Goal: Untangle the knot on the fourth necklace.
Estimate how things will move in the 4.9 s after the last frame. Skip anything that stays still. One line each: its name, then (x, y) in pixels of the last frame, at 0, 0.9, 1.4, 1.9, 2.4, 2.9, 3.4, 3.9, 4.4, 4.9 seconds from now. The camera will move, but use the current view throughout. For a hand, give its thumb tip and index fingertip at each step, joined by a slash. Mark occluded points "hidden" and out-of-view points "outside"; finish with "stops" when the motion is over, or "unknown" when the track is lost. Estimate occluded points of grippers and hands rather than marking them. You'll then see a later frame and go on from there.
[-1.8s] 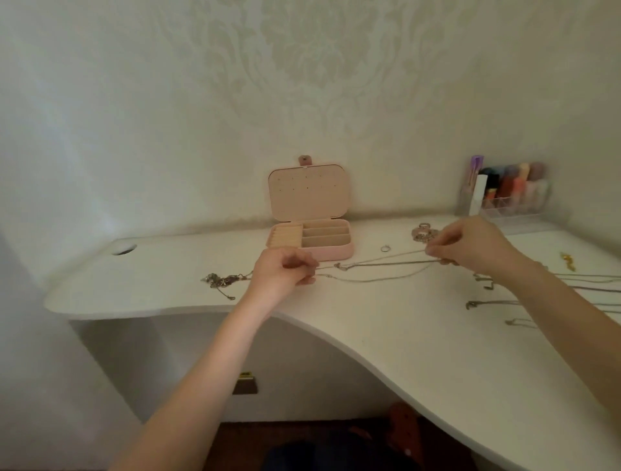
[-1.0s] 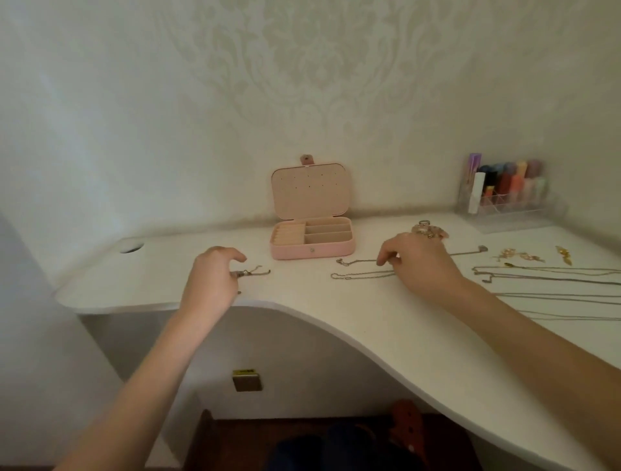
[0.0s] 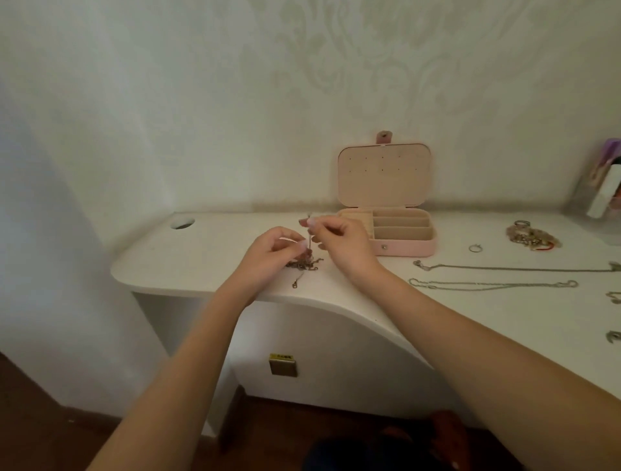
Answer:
thin chain necklace: (310, 238) (314, 219) (303, 221) (332, 208) (402, 217) (369, 224) (406, 191) (564, 287) (601, 368) outside
left hand: (304, 242)/(305, 242) (312, 226)/(325, 227) (277, 219)/(280, 224) (245, 224)/(254, 225) (276, 224)/(283, 215) (361, 199)/(364, 189) (335, 234)/(351, 238) (376, 266)/(387, 270) (385, 282)/(398, 287) (412, 313)/(425, 308)
right hand: (308, 221)/(301, 223) (326, 190)/(313, 195) (337, 180)/(324, 190) (413, 151)/(398, 157) (400, 154)/(386, 161) (343, 162)/(329, 170) (437, 148)/(425, 152) (583, 224)/(568, 218) (603, 265)/(593, 264) (599, 271)/(591, 269)

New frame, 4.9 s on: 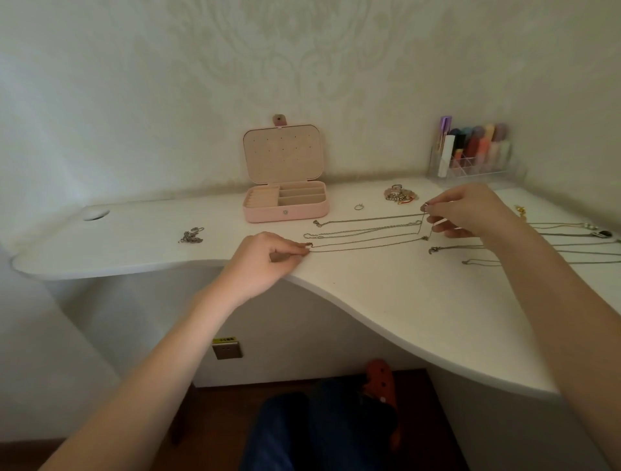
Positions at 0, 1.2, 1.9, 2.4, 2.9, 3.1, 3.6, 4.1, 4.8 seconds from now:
thin chain necklace: (367, 245) (344, 240) (303, 246) stops
tangled silver pendant necklace: (191, 236) (191, 236) (217, 235) (304, 216) (389, 235) (378, 240) (378, 242) (365, 250) (355, 247)
left hand: (301, 256)/(311, 251) (272, 238)/(276, 230) (219, 212)/(220, 224) (312, 184)/(315, 195) (368, 232)/(376, 229) (389, 238)/(395, 243) (376, 232)/(386, 246) (360, 221)/(373, 234) (344, 217)/(361, 224)
right hand: (425, 208)/(422, 208) (422, 222)/(410, 219) (298, 229)/(288, 227) (317, 204)/(319, 205) (393, 186)/(395, 194) (400, 179)/(386, 180) (397, 201)/(378, 193) (384, 250)/(380, 259) (357, 242)/(360, 247)

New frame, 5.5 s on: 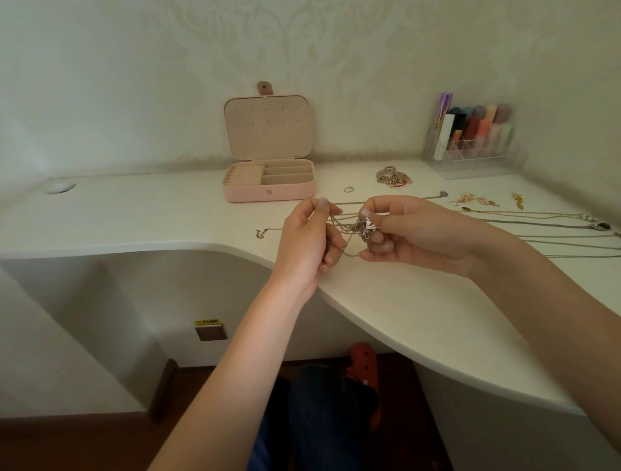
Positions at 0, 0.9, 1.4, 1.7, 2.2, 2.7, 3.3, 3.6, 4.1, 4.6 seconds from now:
tangled silver pendant necklace: (359, 227) (365, 236) (363, 241) (356, 235) (348, 235) (349, 234) (348, 232) (349, 235) stops
left hand: (324, 201)/(336, 212) (358, 225)/(355, 198) (349, 239)/(366, 209) (355, 229)/(346, 211) (343, 218)/(338, 207) (334, 212)/(344, 206) (319, 210)/(331, 204) (325, 210)/(339, 205) (330, 209)/(342, 208) (333, 209)/(344, 209)
right hand: (355, 216)/(360, 223) (358, 206)/(356, 218) (358, 215)/(348, 221) (357, 206)/(356, 220) (342, 214)/(342, 214) (351, 207)/(351, 213) (357, 187)/(379, 221) (358, 185)/(390, 225) (342, 216)/(337, 235) (354, 191)/(360, 222)

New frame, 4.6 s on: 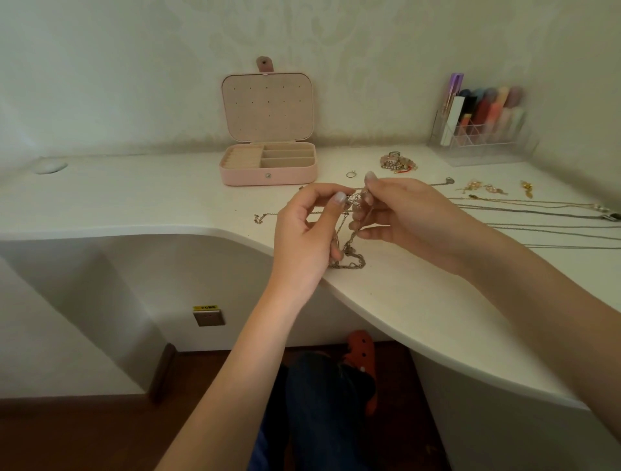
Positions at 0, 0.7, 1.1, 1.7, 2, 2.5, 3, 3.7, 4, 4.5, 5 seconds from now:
tangled silver pendant necklace: (351, 223) (356, 210) (340, 178) (356, 197) (337, 189) (356, 201) (363, 210) (379, 213) (377, 215) (354, 220) (358, 224)
left hand: (336, 193)/(347, 193) (301, 174)/(315, 175) (279, 137)/(292, 143) (293, 173)/(303, 180) (264, 155)/(274, 161) (310, 178)/(319, 193) (298, 201)/(313, 203) (336, 215)/(355, 217) (388, 193)/(384, 193) (346, 192)/(358, 188) (354, 196)/(357, 188)
right hand: (359, 174)/(364, 207) (369, 166)/(405, 209) (426, 140)/(451, 175) (402, 151)/(399, 168) (388, 168)/(379, 185) (407, 143)/(405, 174) (424, 144)/(414, 174) (413, 133)/(406, 163) (396, 138)/(390, 171) (367, 177)/(388, 189) (358, 189)/(355, 195)

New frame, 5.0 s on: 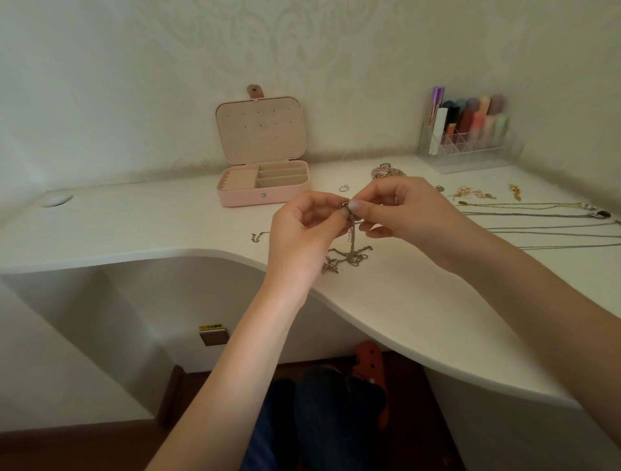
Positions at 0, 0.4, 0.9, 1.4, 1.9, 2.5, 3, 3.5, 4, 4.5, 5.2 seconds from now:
tangled silver pendant necklace: (349, 238) (345, 239) (350, 238) (348, 241) (340, 244) (335, 250) (335, 249) (338, 251) (341, 249) (341, 248) (337, 244)
left hand: (343, 212)/(345, 204) (335, 215)/(339, 203) (343, 222)/(349, 206) (359, 211)/(360, 216) (330, 197)/(345, 209) (318, 191)/(329, 208) (321, 194)/(338, 213) (344, 202)/(346, 213) (346, 205)/(346, 216) (326, 204)/(348, 219) (305, 212)/(322, 223)
right hand: (347, 205)/(345, 210) (347, 206)/(342, 215) (351, 205)/(345, 212) (346, 200)/(348, 207) (355, 195)/(377, 205) (344, 228)/(342, 227) (350, 193)/(342, 212) (358, 186)/(356, 207) (348, 203)/(350, 214) (356, 189)/(361, 214) (359, 185)/(382, 209)

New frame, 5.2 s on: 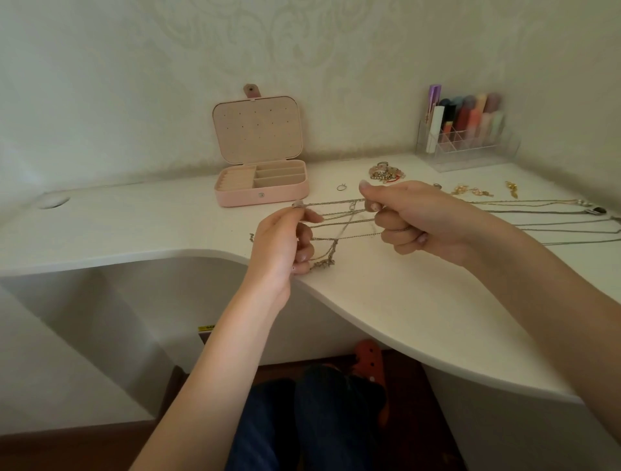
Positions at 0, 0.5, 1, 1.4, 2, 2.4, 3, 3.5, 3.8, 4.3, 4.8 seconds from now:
tangled silver pendant necklace: (335, 243) (334, 239) (336, 222) (341, 228) (329, 247) (318, 241) (340, 238) (348, 225) (357, 225) (360, 234) (361, 239)
left hand: (303, 212)/(320, 223) (275, 181)/(319, 223) (280, 200)/(298, 216) (286, 178)/(295, 208) (280, 164)/(301, 213) (266, 158)/(294, 217) (280, 160)/(340, 189) (290, 174)/(331, 223) (331, 188)/(364, 243) (348, 242)/(365, 256) (348, 249)/(356, 262)
right hand: (356, 184)/(380, 207) (350, 188)/(371, 220) (377, 159)/(410, 177) (377, 167)/(410, 183) (353, 185)/(393, 198) (349, 188)/(378, 205) (359, 180)/(363, 208) (378, 158)/(374, 184) (389, 145)/(378, 172) (385, 151)/(374, 178) (386, 151)/(375, 177)

